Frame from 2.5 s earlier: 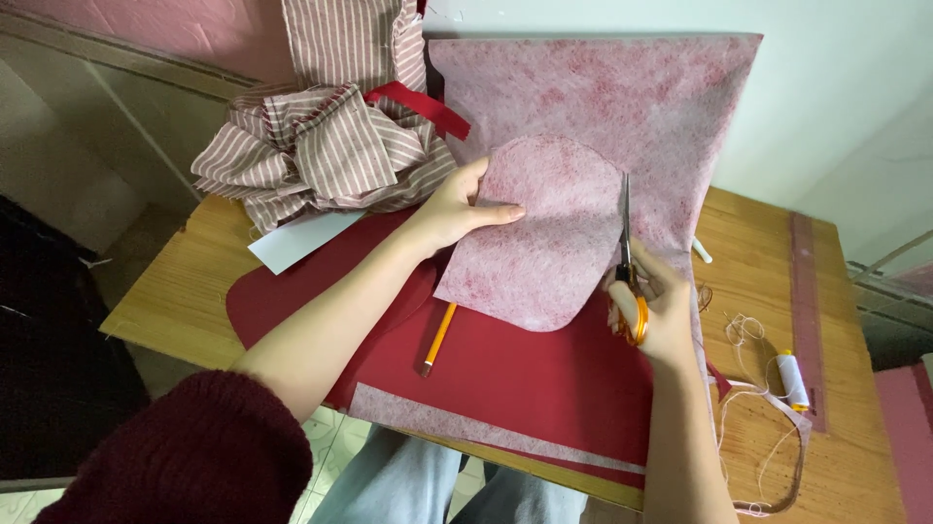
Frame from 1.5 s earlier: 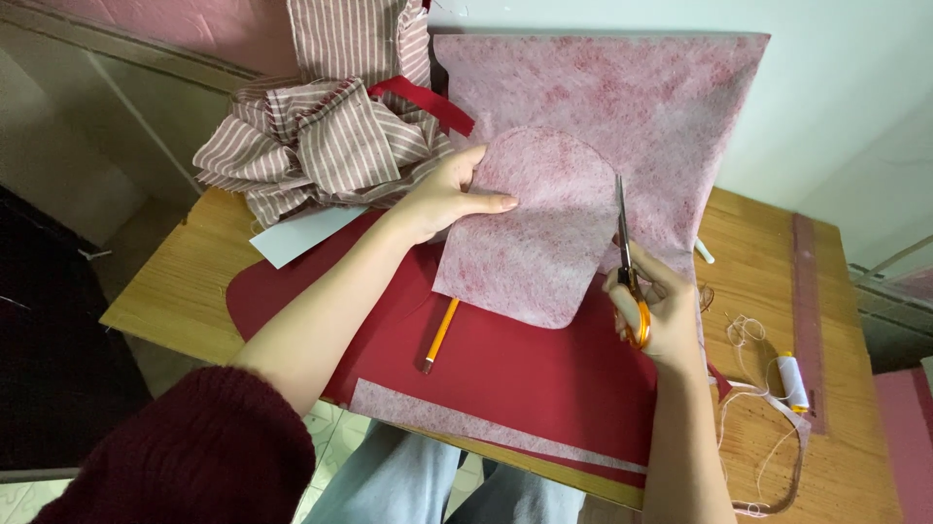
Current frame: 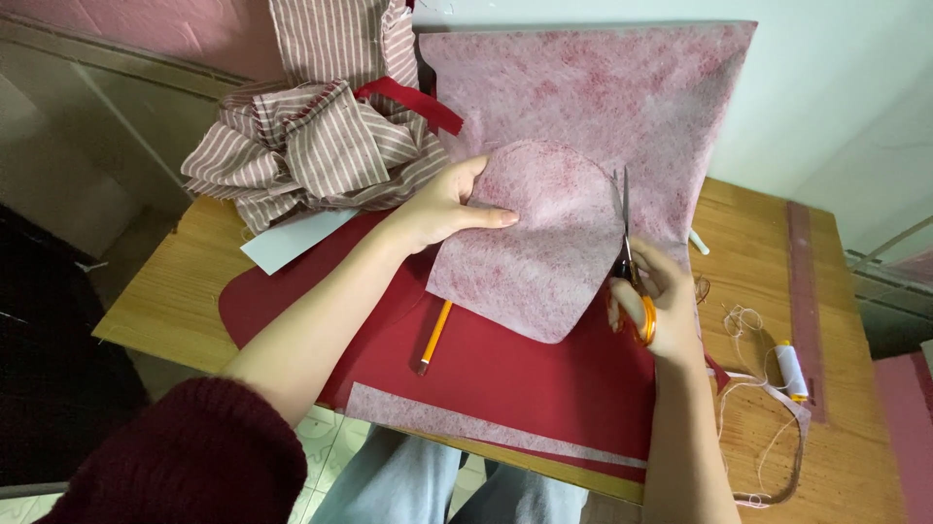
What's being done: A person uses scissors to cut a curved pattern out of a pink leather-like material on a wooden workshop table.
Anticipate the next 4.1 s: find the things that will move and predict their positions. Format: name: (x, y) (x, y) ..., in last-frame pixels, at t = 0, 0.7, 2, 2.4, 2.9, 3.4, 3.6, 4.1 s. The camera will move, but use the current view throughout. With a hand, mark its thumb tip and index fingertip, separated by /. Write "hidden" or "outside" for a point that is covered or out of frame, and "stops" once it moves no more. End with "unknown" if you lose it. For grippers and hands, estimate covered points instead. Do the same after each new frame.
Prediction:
curved pink leather-like piece: (531, 239) (528, 238) (525, 236) (520, 233) (513, 224) (517, 226) stops
left hand: (518, 226)/(525, 163) (511, 217)/(518, 160) (507, 215)/(515, 154) (504, 211)/(511, 148) (479, 199)/(483, 146) (477, 203)/(477, 149) (488, 206)/(490, 148) (484, 208)/(486, 149)
right hand: (607, 282)/(607, 241) (601, 283)/(611, 239) (608, 278)/(610, 237) (606, 283)/(608, 242) (604, 288)/(605, 241) (604, 285)/(595, 261) (603, 283)/(593, 280) (607, 282)/(600, 275)

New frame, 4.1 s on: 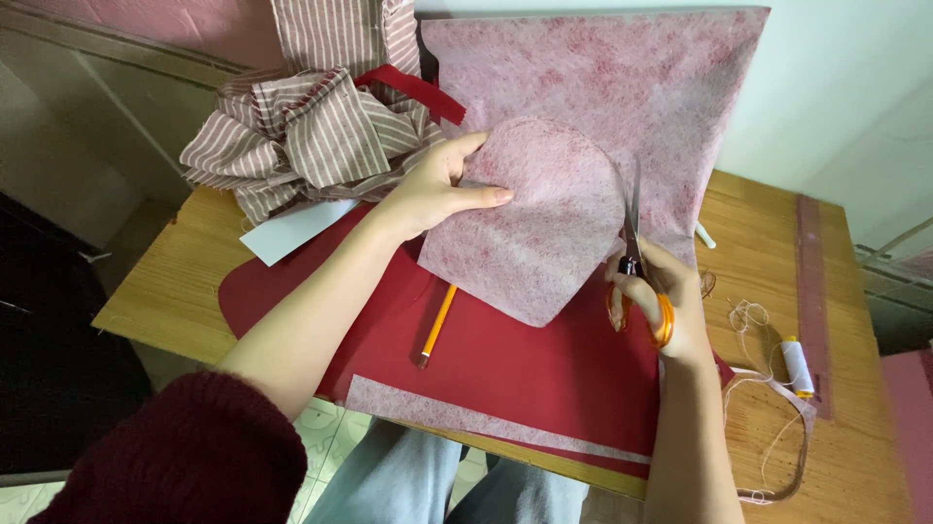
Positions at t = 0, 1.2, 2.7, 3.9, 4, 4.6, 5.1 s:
orange-handled scissors: (631, 263) (629, 264) (622, 267) (620, 271) stops
curved pink leather-like piece: (528, 220) (527, 224) (514, 220) (511, 224) (511, 224) (502, 224) (500, 224)
right hand: (613, 277)/(606, 269) (611, 283)/(601, 260) (613, 283)/(601, 257) (606, 283)/(598, 282) (608, 287)/(598, 280) (599, 293)/(589, 261) (600, 291)/(587, 249)

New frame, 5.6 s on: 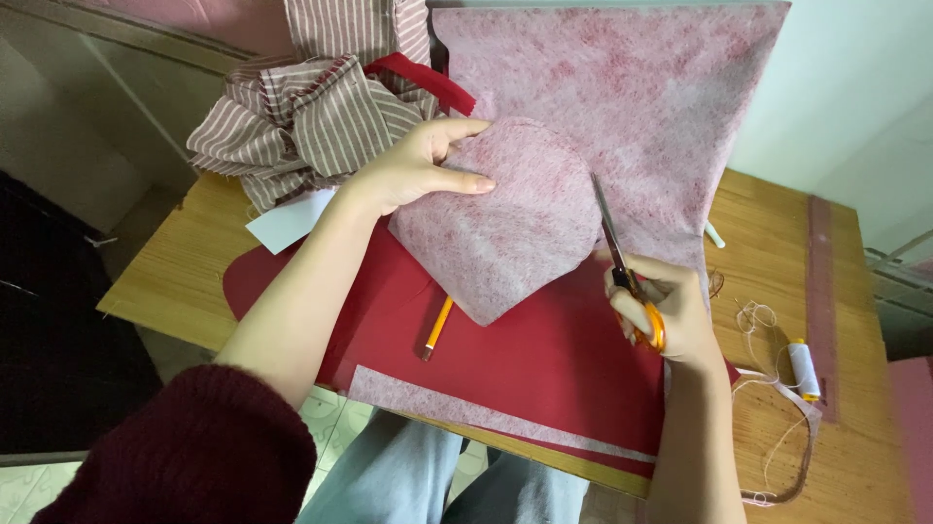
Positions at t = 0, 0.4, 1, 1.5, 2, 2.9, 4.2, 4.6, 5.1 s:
curved pink leather-like piece: (501, 218) (505, 224) (505, 225) (504, 223) (503, 221) (496, 222) (510, 225) (510, 238) (510, 253)
left hand: (479, 189)/(485, 127) (479, 197)/(491, 137) (480, 197)/(492, 137) (478, 195)/(491, 136) (481, 195)/(493, 134) (486, 192)/(502, 118) (497, 200)/(518, 113) (497, 212)/(526, 130) (500, 233)/(535, 155)
right hand: (611, 292)/(593, 264) (609, 291)/(592, 277) (611, 292)/(592, 268) (614, 293)/(596, 267) (611, 292)/(596, 271) (604, 296)/(590, 284) (618, 289)/(603, 271) (610, 293)/(595, 277) (606, 296)/(588, 287)

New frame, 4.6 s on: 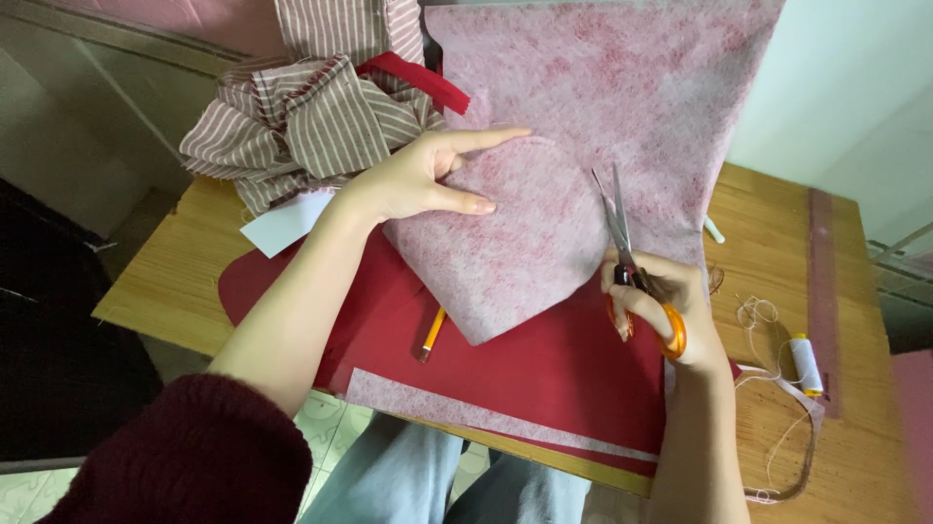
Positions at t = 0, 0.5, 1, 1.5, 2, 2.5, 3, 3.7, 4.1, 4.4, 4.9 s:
orange-handled scissors: (627, 271) (618, 276) (616, 277) (614, 278) (615, 279) (614, 279) (614, 279) (612, 279) (612, 279) (611, 281) (610, 287)
curved pink leather-like piece: (506, 237) (506, 253) (504, 253) (500, 250) (496, 250) (491, 251) (486, 251) (492, 258) (492, 258) (488, 256) (480, 260)
left hand: (493, 212)/(521, 128) (495, 233)/(529, 153) (493, 231)/(530, 150) (489, 231)/(525, 149) (489, 223)/(523, 143) (483, 225)/(516, 146) (483, 222)/(517, 146) (483, 226)/(516, 158) (485, 226)/(520, 155) (485, 225)/(522, 151) (477, 224)/(513, 152)

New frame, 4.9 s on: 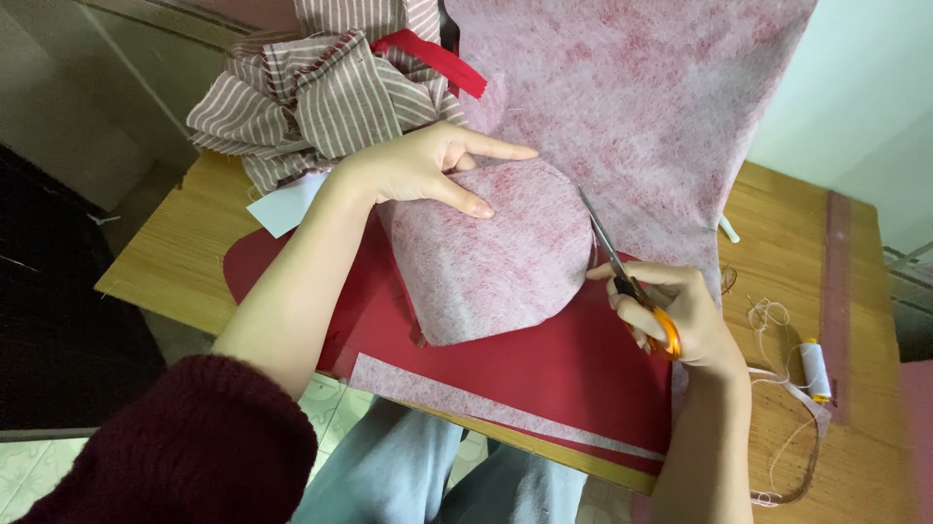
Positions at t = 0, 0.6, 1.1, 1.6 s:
orange-handled scissors: (624, 282) (630, 278) (665, 257) (736, 246)
curved pink leather-like piece: (493, 249) (503, 251) (517, 225) (522, 254)
left hand: (492, 212)/(532, 139) (502, 211)/(544, 139) (503, 194)/(532, 116) (512, 216)/(548, 163)
right hand: (616, 305)/(596, 279) (619, 295)/(598, 281) (648, 263)/(632, 255) (689, 236)/(718, 245)

